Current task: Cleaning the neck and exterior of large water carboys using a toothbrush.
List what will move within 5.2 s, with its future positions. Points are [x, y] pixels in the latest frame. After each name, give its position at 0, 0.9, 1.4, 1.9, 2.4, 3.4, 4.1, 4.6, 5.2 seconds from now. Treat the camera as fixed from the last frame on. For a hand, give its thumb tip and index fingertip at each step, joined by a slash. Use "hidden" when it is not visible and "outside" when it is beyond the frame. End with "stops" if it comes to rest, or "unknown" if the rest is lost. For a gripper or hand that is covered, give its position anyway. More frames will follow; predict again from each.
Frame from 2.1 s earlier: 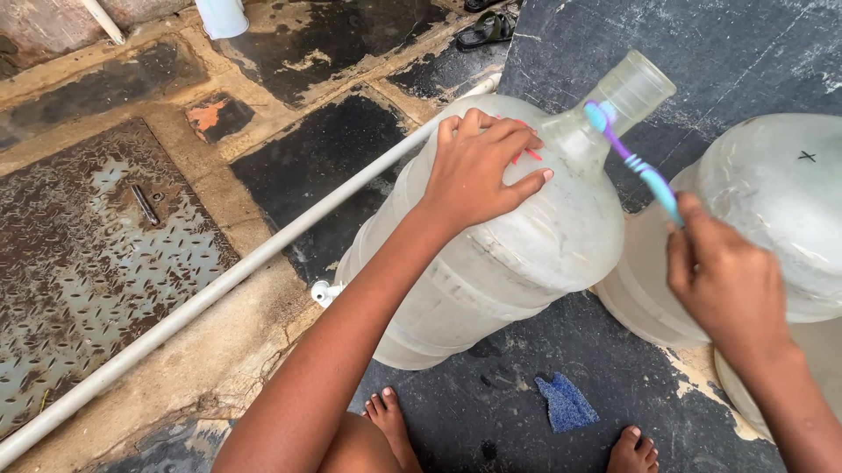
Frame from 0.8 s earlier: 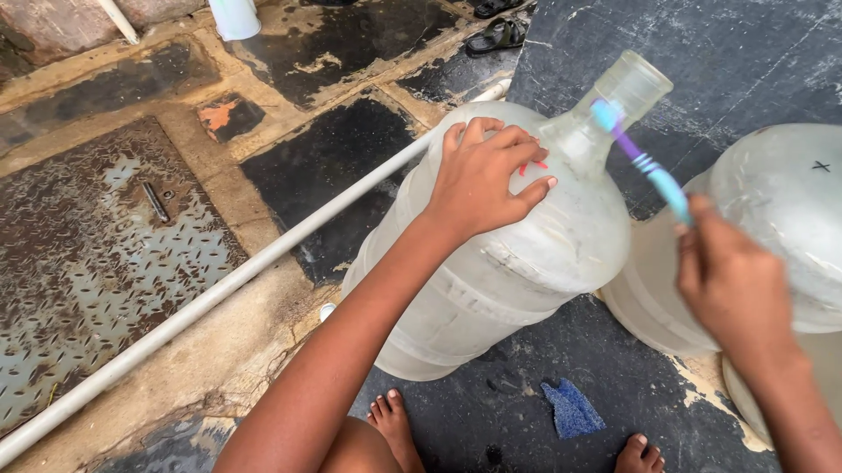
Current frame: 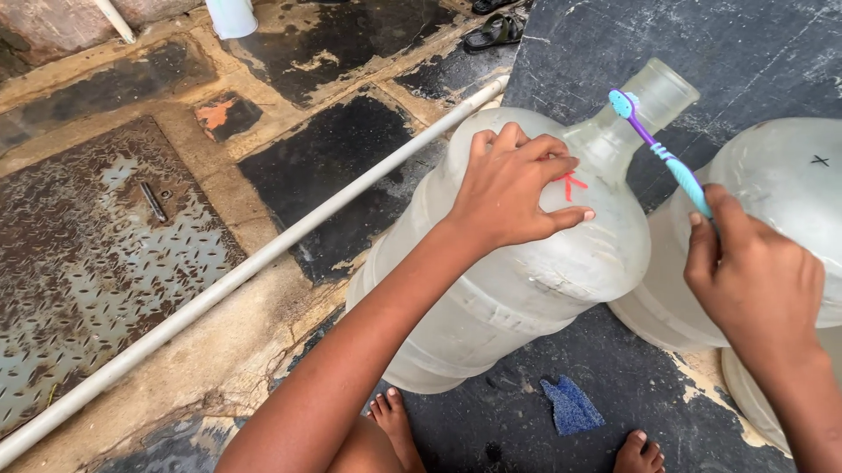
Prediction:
purple and light blue toothbrush: [660, 151] [632, 173] [662, 149] [646, 143] [615, 177] hidden hidden [766, 183] [762, 225]
water carboy with red SK and tap: [503, 250] [509, 260] [515, 266] [514, 273] [522, 275] [519, 281] [509, 278] [518, 277] [523, 288]
left hand: [590, 218]/[570, 170] [569, 211]/[550, 176] [563, 203]/[561, 172] [561, 213]/[557, 177] [582, 234]/[564, 170] [555, 228]/[548, 183] [545, 226]/[545, 169] [623, 274]/[601, 187] [632, 305]/[621, 212]
right hand: [697, 225]/[704, 196] [711, 227]/[718, 192] [700, 221]/[702, 190] [694, 205]/[697, 177] [666, 234]/[668, 205] unknown

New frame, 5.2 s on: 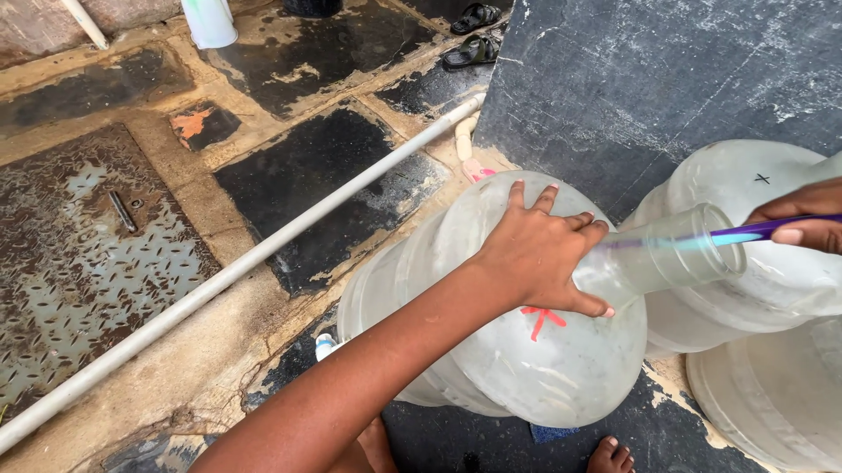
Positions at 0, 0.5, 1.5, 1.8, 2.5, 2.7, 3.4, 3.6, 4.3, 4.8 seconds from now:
purple and light blue toothbrush: [721, 238] [750, 237] [778, 203] [730, 220] [550, 287] [577, 252] [503, 325] [487, 368] [519, 309] [612, 249]
water carboy with red SK and tap: [503, 300] [499, 304] [498, 287] [484, 275] [483, 276] [484, 278] [477, 261] [480, 265] [492, 265] [489, 271]
left hand: [605, 315]/[593, 226] [600, 322]/[594, 230] [592, 293]/[577, 205] [557, 217]/[532, 151] [523, 164]/[499, 144] [515, 160]/[497, 142] [516, 143]/[469, 128] [508, 138]/[458, 128] [528, 161]/[529, 82] [521, 157]/[487, 108]
right hand: [772, 253]/[747, 258] [757, 233]/[753, 245] [612, 438]/[618, 441] unknown

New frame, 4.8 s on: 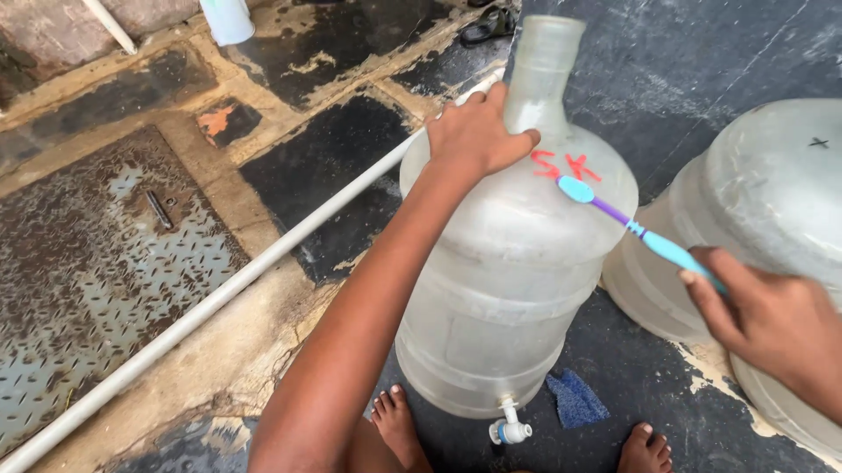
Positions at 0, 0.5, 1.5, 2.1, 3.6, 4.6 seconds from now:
purple and light blue toothbrush: [637, 230] [671, 248] [704, 309] [581, 355] [653, 212] [643, 239]
water carboy with red SK and tap: [507, 256] [531, 282] [529, 282] [525, 263] [525, 263] [509, 247]
left hand: [537, 137]/[501, 86] [597, 170]/[571, 107] [589, 152]/[554, 98] [570, 115]/[510, 87] [578, 118]/[512, 82] [528, 90]/[470, 68]
right hand: [684, 282]/[695, 263] [711, 331]/[714, 309] [707, 395]/[727, 388] [637, 394]/[654, 390] [696, 315]/[715, 300] [644, 318]/[671, 322]

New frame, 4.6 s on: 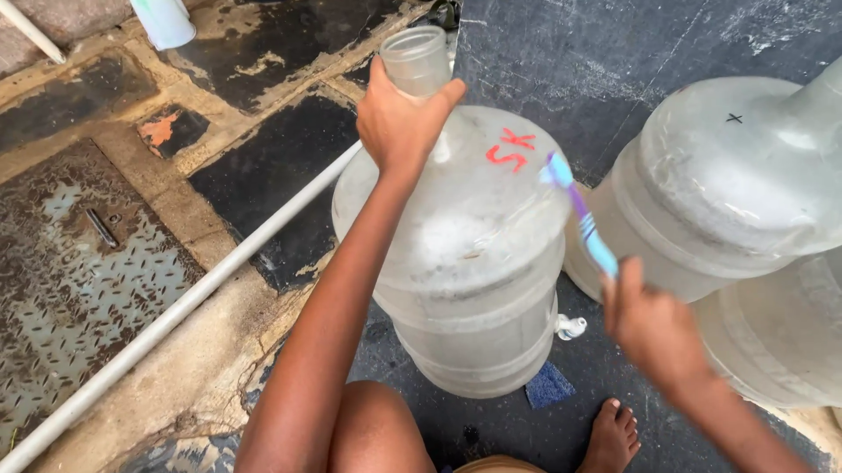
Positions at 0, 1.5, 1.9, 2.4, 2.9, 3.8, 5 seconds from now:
purple and light blue toothbrush: [587, 225] [557, 226] [542, 266] [579, 250] [535, 283] [531, 259] [611, 270]
water carboy with red SK and tap: [458, 243] [447, 244] [431, 260] [428, 272] [434, 280] [436, 289] [433, 282]
left hand: [460, 88]/[403, 69] [436, 89]/[388, 71] [405, 111]/[370, 82] [410, 135]/[393, 105] [425, 150]/[413, 112] [445, 154]/[428, 109] [434, 153]/[422, 116]
right hand: [593, 301]/[617, 302] [559, 298]/[576, 298] [564, 310]/[581, 309] [596, 304]/[613, 302] [576, 330]/[593, 317] [602, 308]/[623, 294] [635, 341]/[655, 335]

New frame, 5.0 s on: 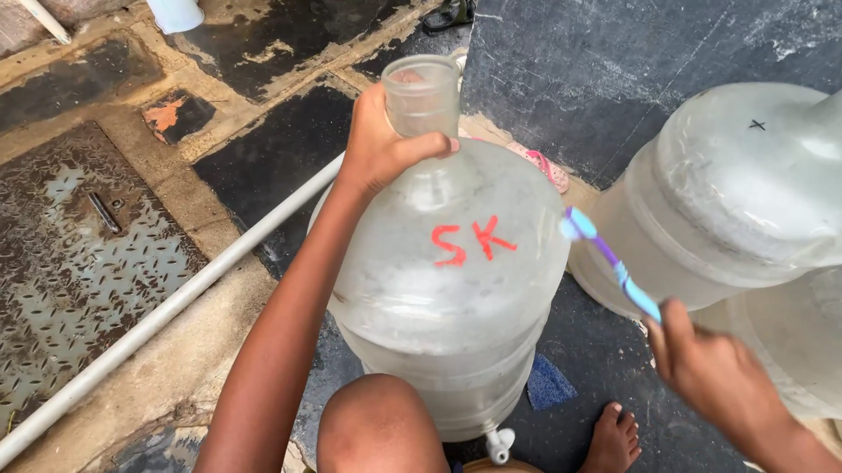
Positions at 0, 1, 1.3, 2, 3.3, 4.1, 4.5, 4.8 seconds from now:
purple and light blue toothbrush: [620, 272] [558, 317] [550, 316] [561, 213] [512, 317] [517, 332] [483, 350] [498, 334]
water carboy with red SK and tap: [441, 279] [420, 276] [417, 281] [435, 288] [401, 293] [403, 286] [404, 281] [402, 276]
left hand: [447, 146]/[435, 108] [400, 141]/[400, 110] [415, 106]/[352, 77] [485, 83]/[428, 65] [469, 113]/[439, 102] [452, 85]/[415, 87] [443, 72]/[410, 79] [432, 66]/[402, 76]
right hand: [642, 344]/[663, 339] [561, 366]/[571, 368] [555, 354]/[565, 347] [586, 257]/[592, 251] [550, 325]/[572, 325] [545, 342]/[566, 348] [491, 370]/[511, 374] [490, 353]/[487, 360]

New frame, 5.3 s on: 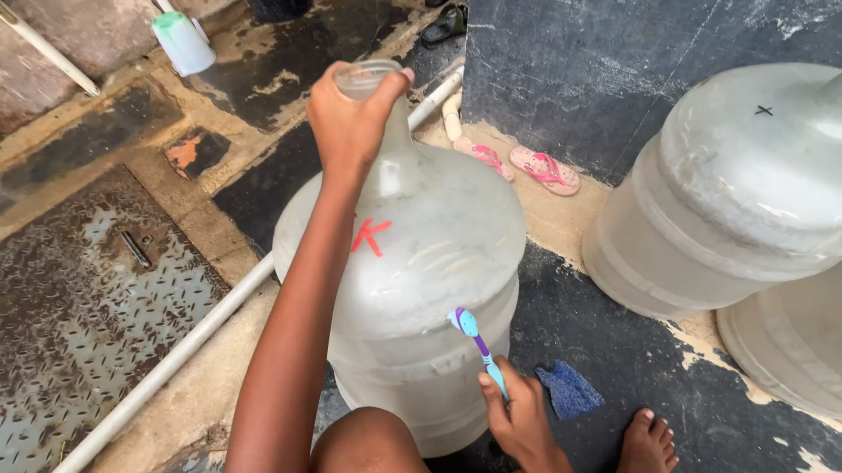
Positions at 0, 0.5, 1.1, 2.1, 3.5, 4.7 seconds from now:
purple and light blue toothbrush: [487, 359] [513, 341] [508, 338] [522, 236] [510, 267] [507, 256]
water carboy with red SK and tap: [404, 286] [401, 287] [404, 290] [396, 265] [406, 280] [402, 275]
left hand: [405, 70]/[381, 83] [404, 74]/[382, 84] [416, 91]/[389, 96] [481, 152]/[440, 109] [456, 105]/[397, 76] [463, 167]/[422, 116]
right hand: [487, 369]/[492, 378] [514, 349]/[512, 357] [532, 322]/[541, 329] [520, 298]/[528, 308] [511, 320]/[525, 334] [519, 304]/[539, 298]

